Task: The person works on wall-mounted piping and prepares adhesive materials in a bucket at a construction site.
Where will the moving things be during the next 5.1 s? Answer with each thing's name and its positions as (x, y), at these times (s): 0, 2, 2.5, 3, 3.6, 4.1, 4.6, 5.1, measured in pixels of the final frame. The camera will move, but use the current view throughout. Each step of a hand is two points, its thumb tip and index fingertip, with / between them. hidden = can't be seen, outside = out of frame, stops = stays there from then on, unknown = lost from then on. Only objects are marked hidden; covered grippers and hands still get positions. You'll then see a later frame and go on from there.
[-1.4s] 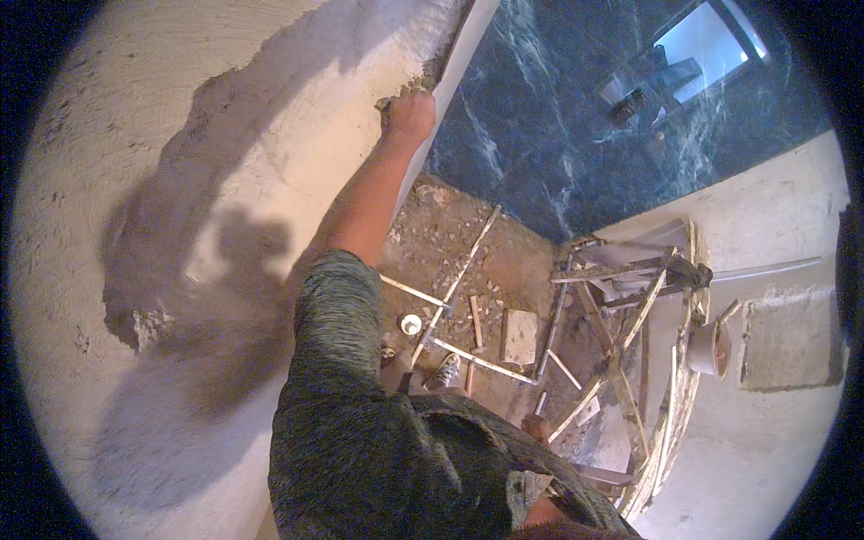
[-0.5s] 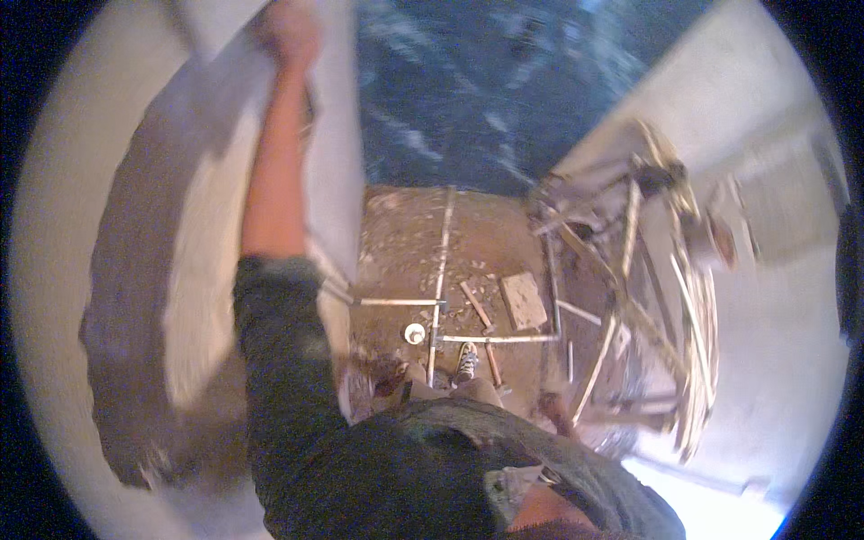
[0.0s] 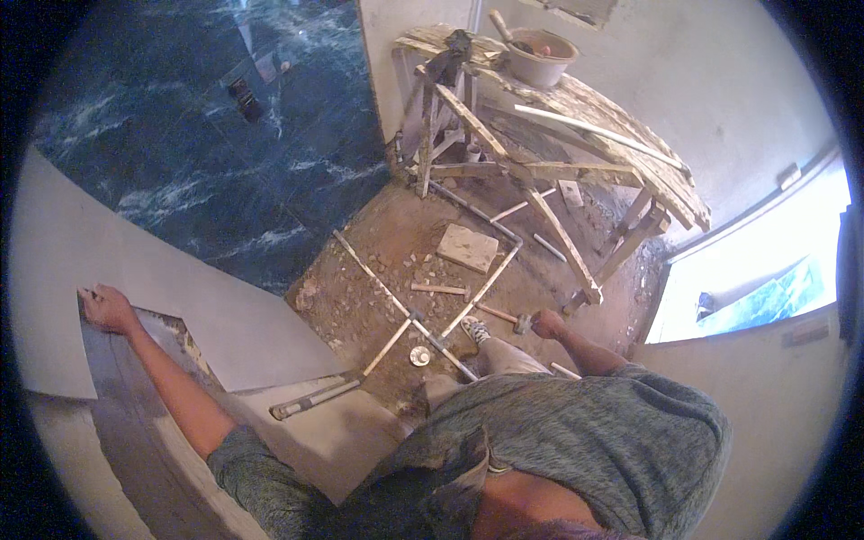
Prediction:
metal scraper with green handle: hidden (472, 64) (175, 211) (112, 264) (111, 263) (114, 272) (121, 282) (115, 289)
left hand: (94, 283)/(81, 286) (240, 397)/(233, 399) (190, 389)/(182, 393) stops
right hand: (531, 327)/(536, 327) (479, 53)/(470, 58) (206, 221)/(209, 212) (129, 258)/(114, 243) (120, 261)/(111, 245) (129, 276)/(136, 273) (131, 288)/(140, 291) (118, 298)/(124, 297)

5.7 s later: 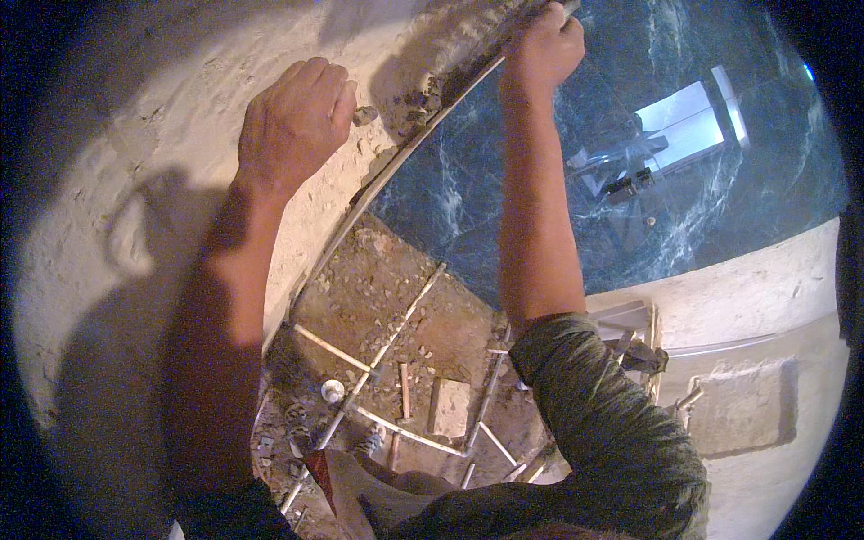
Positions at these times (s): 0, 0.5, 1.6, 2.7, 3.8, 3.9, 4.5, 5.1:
metal scraper with green handle: (568, 8) (604, 17) (568, 21) (548, 72) (648, 26) (650, 27) (631, 22) (617, 26)
right hand: (557, 5)/(544, 13) (591, 24)/(584, 44) (556, 40)/(552, 60) (549, 104)/(533, 105) (618, 71)/(615, 53) (619, 70)/(619, 51) (609, 47)/(619, 39) (603, 44)/(613, 43)

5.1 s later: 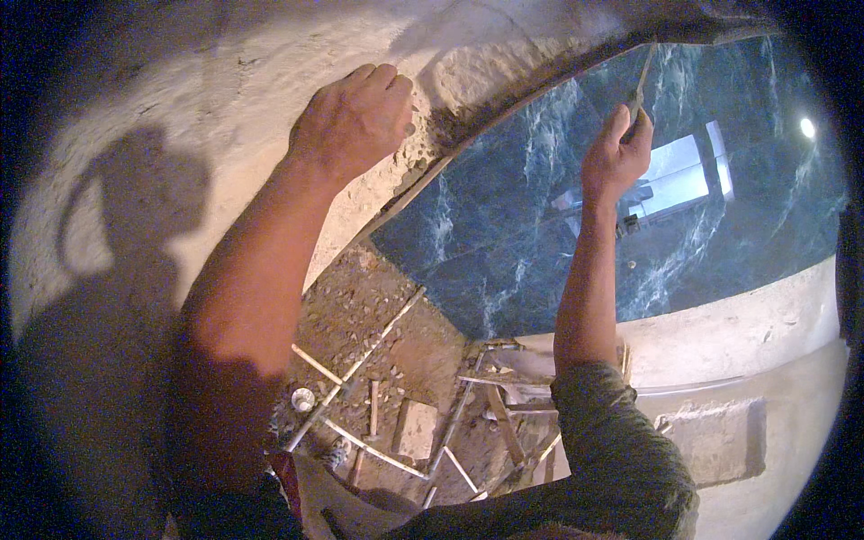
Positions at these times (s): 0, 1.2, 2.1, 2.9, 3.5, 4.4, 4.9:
metal scraper with green handle: (639, 92) (478, 317) hidden (421, 497) (438, 486) (611, 467) (613, 481)
left hand: (407, 103)/(400, 91) (390, 106)/(384, 94) (482, 114)/(482, 89) (474, 95)/(476, 63) (428, 301)/(410, 297) (320, 485)/(310, 485) (312, 497)/(303, 495)
right hand: (625, 106)/(631, 105) (479, 323)/(471, 332) (404, 512)/(407, 515) (416, 511)/(416, 508) (441, 491)/(440, 493) (605, 466)/(612, 468) (604, 481)/(608, 488)

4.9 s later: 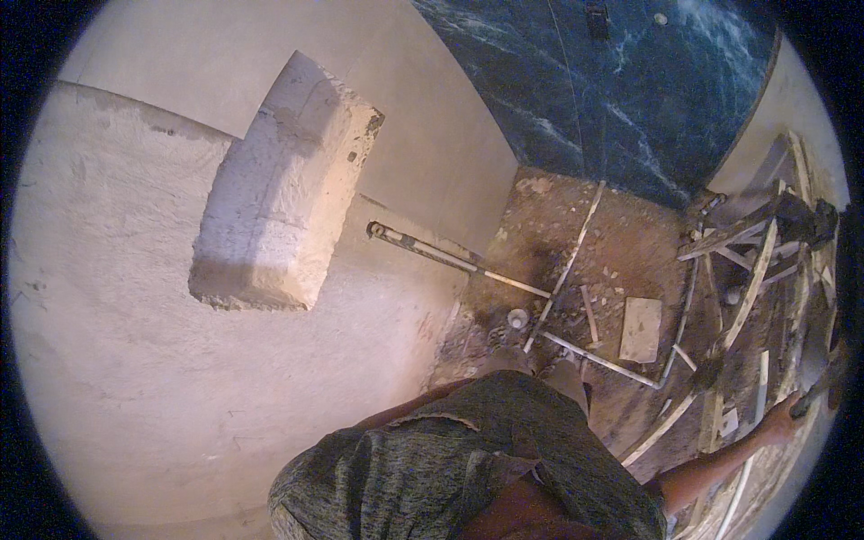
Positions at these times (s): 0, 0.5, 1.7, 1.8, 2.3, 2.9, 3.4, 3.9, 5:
metal scraper with green handle: (813, 393) (801, 393) (804, 386) (803, 385) (796, 409) (789, 402) (783, 419) (788, 421) hidden
left hand: (469, 379)/(466, 380) (460, 386)/(459, 386) (464, 384)/(466, 379) (465, 384)/(467, 379) (471, 375)/(475, 369) (466, 372)/(471, 364) (472, 381)/(484, 372) (477, 382)/(476, 381) (356, 99)/(348, 106)
right hand: (800, 391)/(807, 406) (783, 396)/(790, 408) (787, 393)/(792, 404) (787, 391)/(793, 401) (782, 402)/(791, 412) (779, 403)/(790, 410) (776, 428)/(786, 432) (780, 426)/(789, 436) (716, 282)/(719, 282)

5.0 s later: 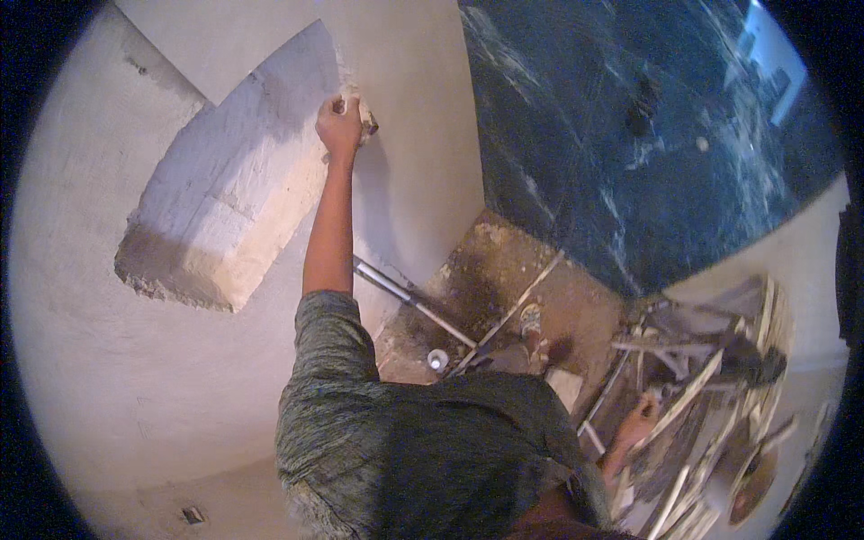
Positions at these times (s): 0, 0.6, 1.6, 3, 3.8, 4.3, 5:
left hand: (353, 101)/(341, 104) (336, 91)/(334, 96) (539, 295)/(533, 303) (551, 330)/(549, 328) (554, 324)/(551, 323) (552, 325)/(548, 325) (527, 387)/(527, 390)
right hand: (648, 396)/(651, 394) (649, 246)/(646, 249) (584, 184)/(584, 185) (547, 205)/(547, 202) (542, 167)/(541, 165) (499, 113)/(494, 111) (301, 36)/(297, 40)

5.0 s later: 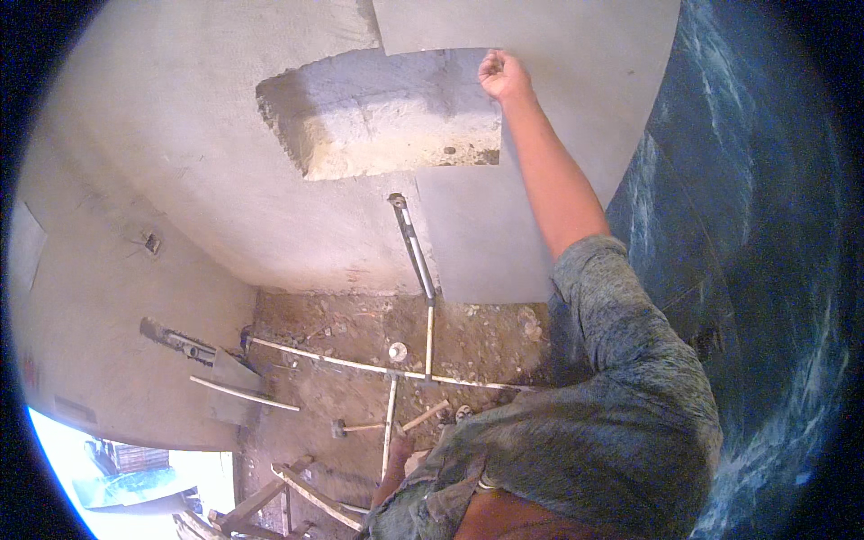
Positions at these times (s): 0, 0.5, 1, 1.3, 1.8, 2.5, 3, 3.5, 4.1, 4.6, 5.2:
left hand: (413, 433)/(412, 435) (401, 439)/(405, 442) (400, 440)/(404, 443) (402, 444)/(407, 446) (400, 446)/(405, 448) (417, 458)/(418, 459) (419, 450)/(417, 448) (419, 435)/(411, 437) (408, 452)/(407, 453) (411, 452)/(412, 451) (419, 459)/(420, 461)
right hand: (493, 50)/(488, 51) (491, 46)/(482, 50) (440, 47)/(438, 51) (412, 54)/(412, 55) (427, 51)/(423, 52) (438, 177)/(436, 181) (528, 393)/(533, 396) (540, 371)/(543, 372) (503, 348)/(507, 348) (478, 246)/(483, 245) (438, 154)/(445, 143)

